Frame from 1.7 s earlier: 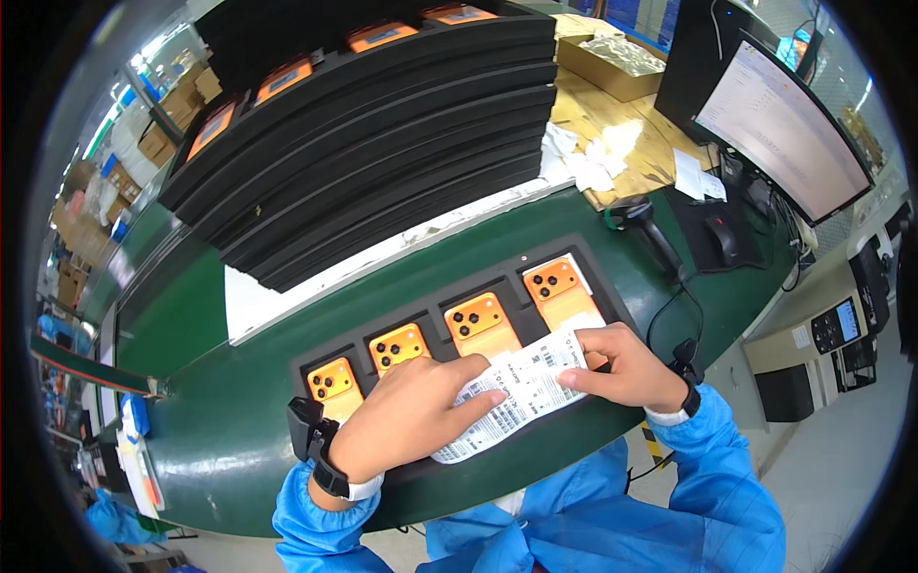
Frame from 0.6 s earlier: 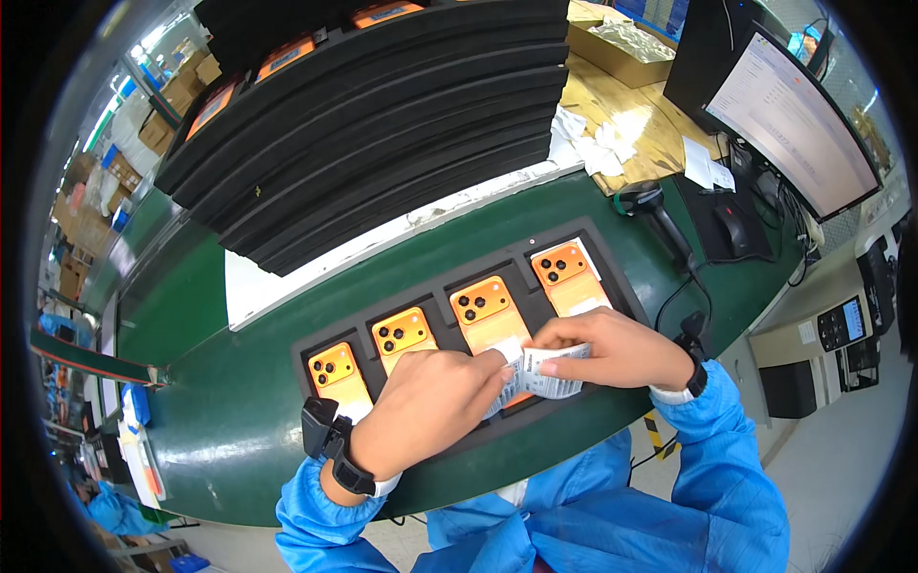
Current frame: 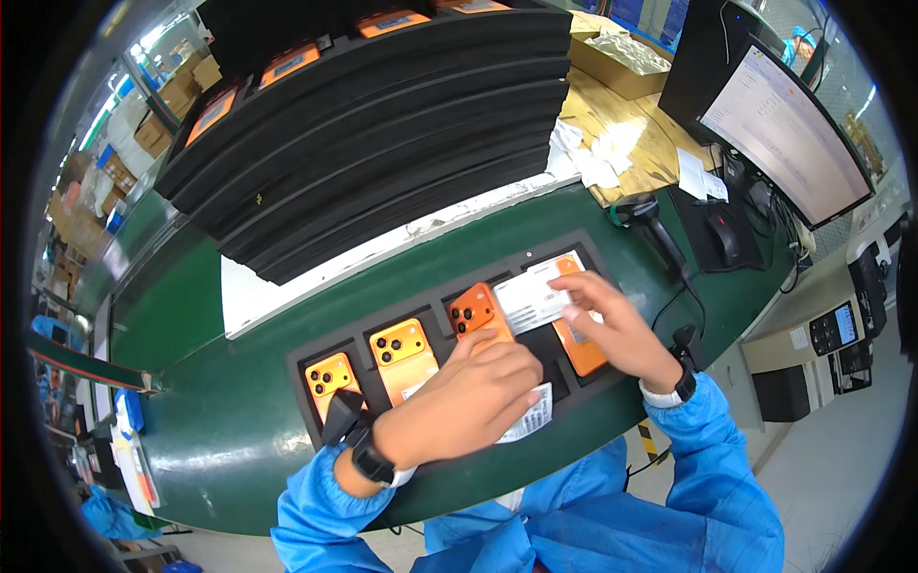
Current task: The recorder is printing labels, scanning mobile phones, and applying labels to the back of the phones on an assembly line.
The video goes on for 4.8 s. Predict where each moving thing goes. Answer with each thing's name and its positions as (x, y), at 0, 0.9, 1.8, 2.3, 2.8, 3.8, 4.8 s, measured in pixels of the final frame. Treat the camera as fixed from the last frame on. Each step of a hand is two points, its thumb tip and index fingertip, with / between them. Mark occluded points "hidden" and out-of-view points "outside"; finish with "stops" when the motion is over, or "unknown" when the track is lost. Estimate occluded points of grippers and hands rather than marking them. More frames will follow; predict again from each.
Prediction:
black foam tray: (446, 344) (446, 344) (446, 344) (446, 344) (446, 344) (446, 344) (428, 388)
orange smartphone: (407, 364) (407, 364) (407, 364) (407, 364) (411, 359) (388, 358) (423, 382)
orange smartphone: (483, 324) (500, 346) (503, 337) stops
white barcode label: (534, 298) (501, 293) (501, 293) (501, 293) (501, 293) (501, 293) hidden
white barcode label: (528, 413) (510, 425) (491, 408) (503, 402) (514, 346) (430, 342) (428, 315)
white barcode label: hidden hidden (443, 434) (449, 409) (456, 437) (415, 447) (397, 380)
left hand: (535, 396)/(533, 391) (506, 420)/(501, 412) (454, 418)/(450, 402) (440, 406)/(431, 404) (464, 412)/(460, 409) (407, 440)/(415, 429) (316, 353)/(320, 333)
right hand: (563, 312)/(554, 285) (559, 317)/(549, 298) (465, 396)/(467, 390) (468, 371)/(475, 368) (524, 327)/(514, 309) (439, 409)/(412, 363) (424, 373)/(407, 364)

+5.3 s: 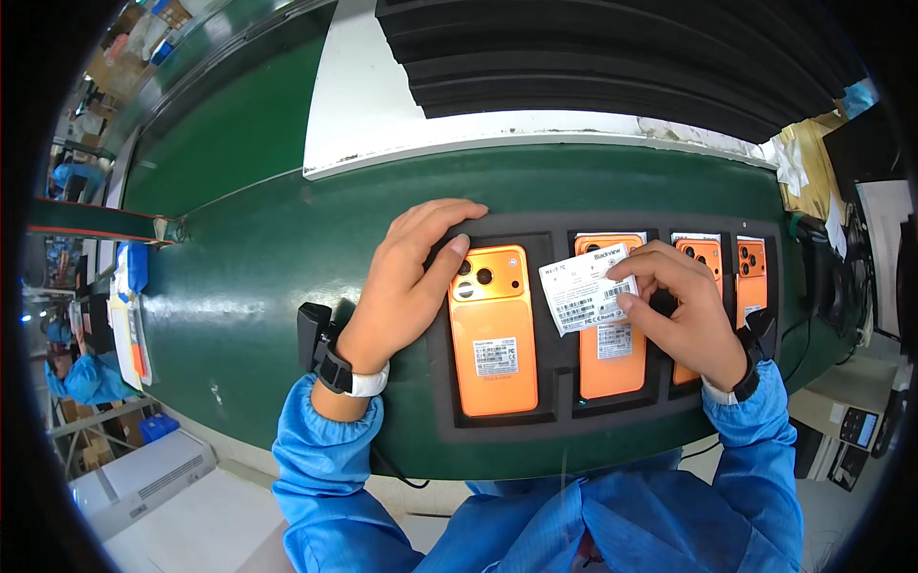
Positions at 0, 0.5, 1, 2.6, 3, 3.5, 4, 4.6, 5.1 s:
black foam tray: (617, 327) (617, 327) (617, 327) (653, 312) (737, 369) hidden hidden hidden hidden
orange smartphone: (492, 331) (492, 331) (492, 324) (509, 335) (594, 474) hidden hidden hidden hidden
orange smartphone: (612, 318) (612, 318) (612, 318) (606, 316) (713, 400) hidden hidden hidden hidden
orange smartphone: (699, 294) (699, 294) (699, 294) (692, 309) (778, 362) hidden hidden hidden hidden
orange smartphone: (752, 284) (752, 284) (752, 284) (747, 301) (829, 344) hidden hidden hidden hidden
white barcode label: hidden hidden hidden (713, 262) (798, 293) hidden hidden hidden hidden
white barcode label: (631, 235) (631, 235) (631, 235) (617, 256) (667, 272) hidden hidden hidden hidden
white barcode label: (588, 289) (586, 290) (585, 285) (529, 271) (601, 327) hidden hidden hidden hidden
left hand: (457, 240)/(475, 211) (471, 279)/(485, 253) (534, 378)/(530, 364) (426, 400)/(401, 352) (346, 470)/(306, 400) unknown
right hand: (630, 305)/(616, 276) (628, 305)/(613, 277) (627, 300)/(611, 273) (764, 333)/(770, 307) (833, 389)/(838, 325) unknown

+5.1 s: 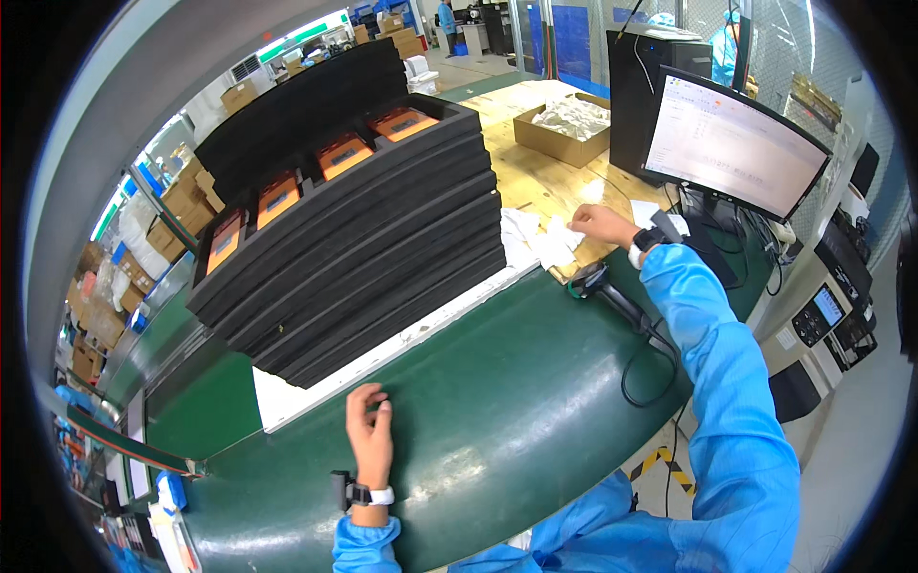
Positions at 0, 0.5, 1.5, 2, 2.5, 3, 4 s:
white wiping cloth: (561, 241) (547, 242) (484, 396) (480, 403) (479, 404) (480, 402) (494, 405)
left hand: (383, 407)/(377, 390) (405, 401)/(404, 389) (466, 399)/(465, 392) (446, 404)/(445, 399) (443, 403)/(439, 394) (445, 403)/(446, 391) (454, 410)/(459, 393)
right hand: (566, 227)/(569, 224) (550, 237)/(547, 235) (480, 382)/(488, 394) (487, 396)/(479, 389) (485, 383)/(471, 380) (487, 378)/(473, 378) (499, 393)/(474, 380)

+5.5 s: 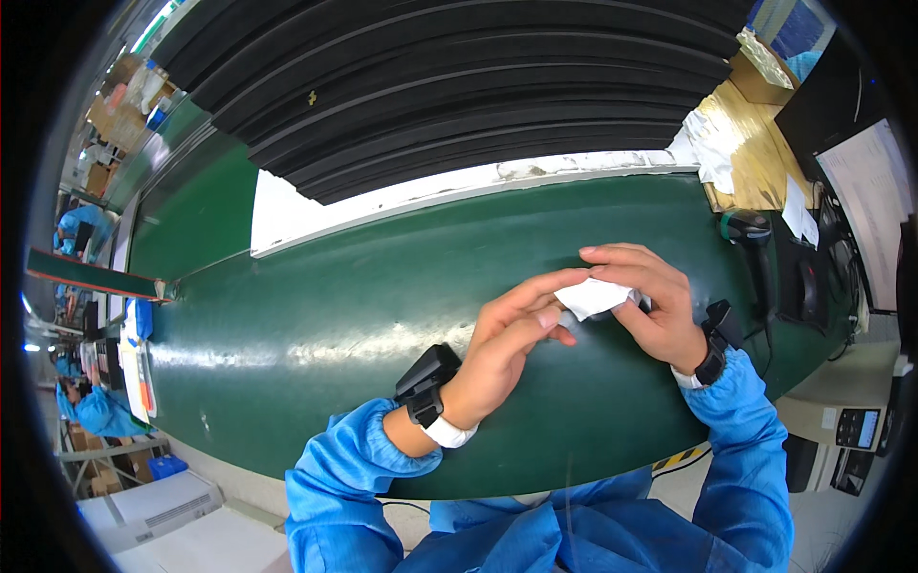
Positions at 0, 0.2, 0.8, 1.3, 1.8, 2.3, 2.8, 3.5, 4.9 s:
white wiping cloth: (594, 297) (595, 302) (575, 324) (580, 338) (581, 299) (537, 316) (526, 309) (514, 299) (516, 315)
left hand: (552, 314)/(583, 274) (557, 323)/(576, 277) (576, 321)/(579, 325) (587, 335)/(580, 333) (599, 288)/(591, 268) (592, 240)/(587, 231) (596, 242)/(586, 229) (592, 236)/(585, 230) (592, 231)/(587, 226)
right hand: (611, 296)/(595, 273) (612, 298)/(597, 285) (588, 329)/(584, 321) (588, 326)/(588, 321) (573, 277)/(574, 268) (520, 306)/(505, 280) (531, 329)/(509, 278) (566, 328)/(510, 301) (521, 345)/(513, 280)

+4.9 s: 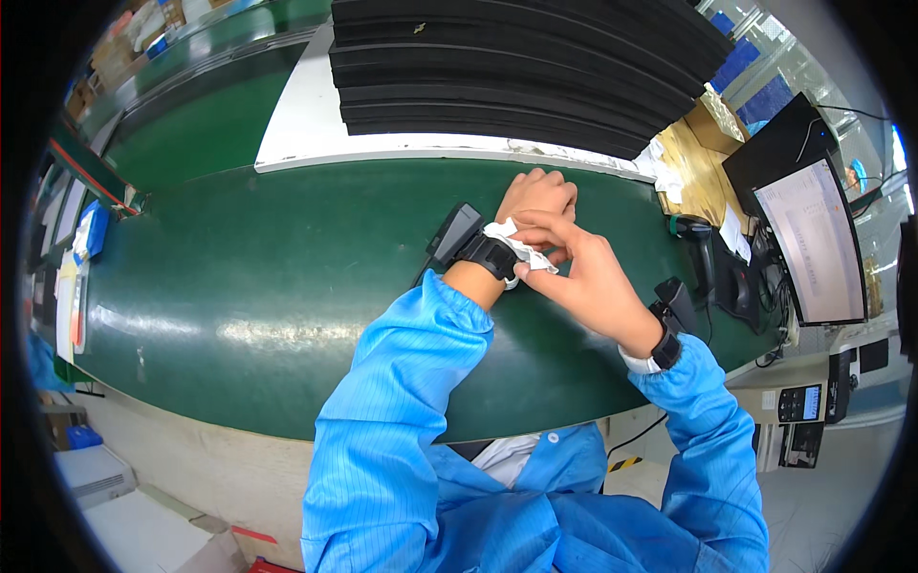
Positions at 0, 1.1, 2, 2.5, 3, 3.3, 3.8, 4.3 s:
white wiping cloth: (519, 246) (522, 249) (530, 245) (524, 249) (532, 250) (525, 249) (507, 265) (505, 271)
right hand: (522, 271)/(519, 219) (504, 277)/(496, 206) (515, 264)/(518, 229) (515, 257)/(518, 231) (512, 281)/(522, 237) (510, 273)/(525, 227) (510, 243)/(494, 206) (506, 243)/(487, 191)

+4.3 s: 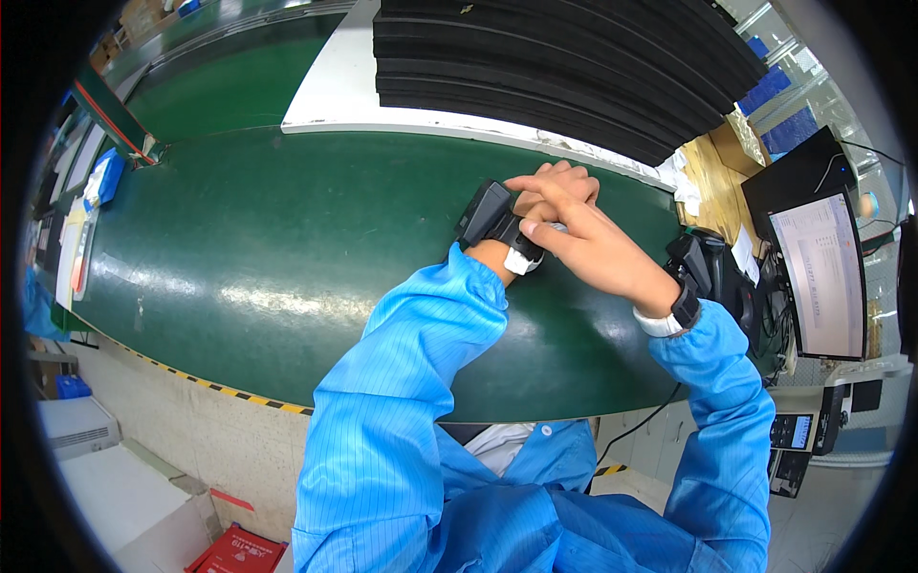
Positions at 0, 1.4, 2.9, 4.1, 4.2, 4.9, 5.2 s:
white wiping cloth: (522, 258) (496, 240) (512, 216) (519, 249) (519, 250) (527, 232) (504, 257)
right hand: (527, 230)/(513, 177) (684, 318)/(647, 351) (506, 264)/(510, 249) (550, 235)/(553, 214) (551, 233)/(555, 215) (552, 216)/(557, 193) (494, 274)/(505, 252)

